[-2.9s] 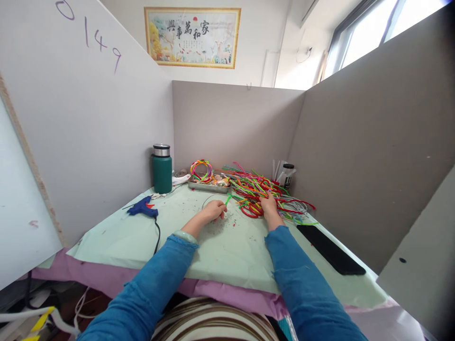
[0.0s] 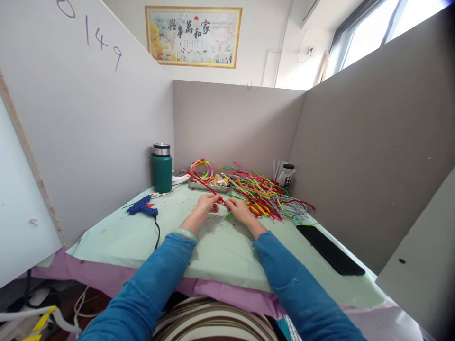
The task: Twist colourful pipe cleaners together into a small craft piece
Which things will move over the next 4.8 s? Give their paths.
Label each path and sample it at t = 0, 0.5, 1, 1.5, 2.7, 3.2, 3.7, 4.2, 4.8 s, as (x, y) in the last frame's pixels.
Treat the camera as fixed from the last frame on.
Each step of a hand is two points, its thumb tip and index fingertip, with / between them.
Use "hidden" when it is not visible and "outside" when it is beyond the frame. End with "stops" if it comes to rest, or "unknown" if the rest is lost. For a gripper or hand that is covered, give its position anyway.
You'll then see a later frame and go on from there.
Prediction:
red pipe cleaner: (210, 189) (209, 190) (204, 189) (206, 188) (200, 193) (202, 190) (200, 192) (198, 190) (199, 188)
right hand: (227, 201)/(228, 208) (226, 203)/(225, 207) (225, 205)/(224, 209) (224, 203)/(224, 209) (226, 201)/(227, 207) (229, 197)/(224, 202) (225, 201)/(222, 201) (224, 202)/(224, 209) (227, 198)/(227, 207)

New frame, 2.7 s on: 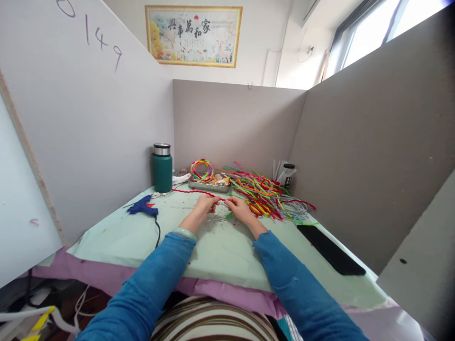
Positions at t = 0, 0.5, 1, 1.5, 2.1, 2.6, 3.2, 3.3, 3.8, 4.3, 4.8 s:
red pipe cleaner: (200, 192) (202, 190) (200, 192) (198, 190) (199, 188) (202, 186) (195, 188) (197, 188) (194, 188) stops

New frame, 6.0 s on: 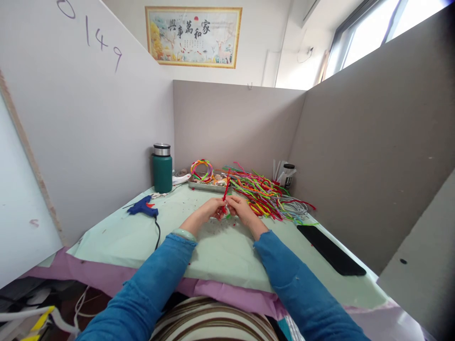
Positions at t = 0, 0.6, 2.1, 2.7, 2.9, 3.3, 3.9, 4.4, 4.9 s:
red pipe cleaner: (227, 189) (237, 180) (238, 188) (240, 188) (240, 191) (240, 191) (239, 191) (235, 189) (235, 188)
left hand: (229, 204)/(228, 207) (230, 207)/(228, 209) (234, 207)/(229, 213) (234, 204)/(230, 211) (231, 203)/(229, 210) (230, 207)/(229, 213) (229, 208)/(229, 214) (229, 210)/(227, 216) (229, 211)/(227, 217)

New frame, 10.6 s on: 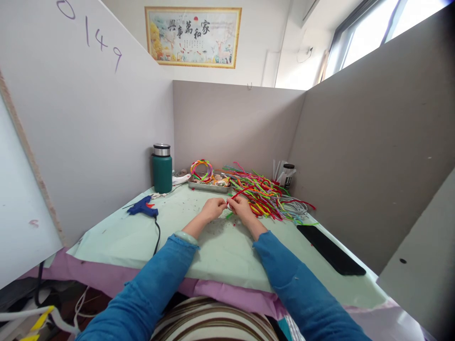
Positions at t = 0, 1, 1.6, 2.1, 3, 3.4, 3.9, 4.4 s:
red pipe cleaner: (240, 193) (238, 196) (232, 198) (232, 200) (228, 202) stops
right hand: (228, 198)/(232, 205) (227, 198)/(228, 204) (234, 193)/(234, 198) (236, 191)/(238, 201) (229, 196)/(229, 202) (229, 195)/(229, 202) (229, 196)/(229, 201) (226, 199)/(228, 206)

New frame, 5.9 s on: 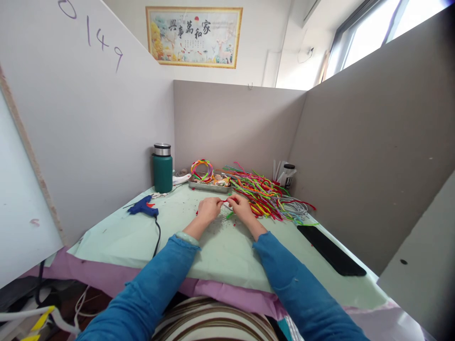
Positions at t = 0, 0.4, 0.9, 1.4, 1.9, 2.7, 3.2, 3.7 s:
red pipe cleaner: (224, 202) (224, 202) (225, 199) (221, 193) (203, 201) (203, 196) (203, 191) (203, 197)
left hand: (222, 202)/(221, 204) (222, 202)/(221, 203) (221, 204)/(220, 206) (226, 205)/(218, 199) (226, 205)/(223, 206) (226, 205)/(226, 208) (230, 208)/(227, 212) (231, 207)/(229, 211)
right hand: (229, 199)/(228, 201) (227, 201)/(225, 202) (242, 192)/(239, 198) (252, 191)/(247, 192) (229, 199)/(231, 203) (228, 201)/(227, 201) stops

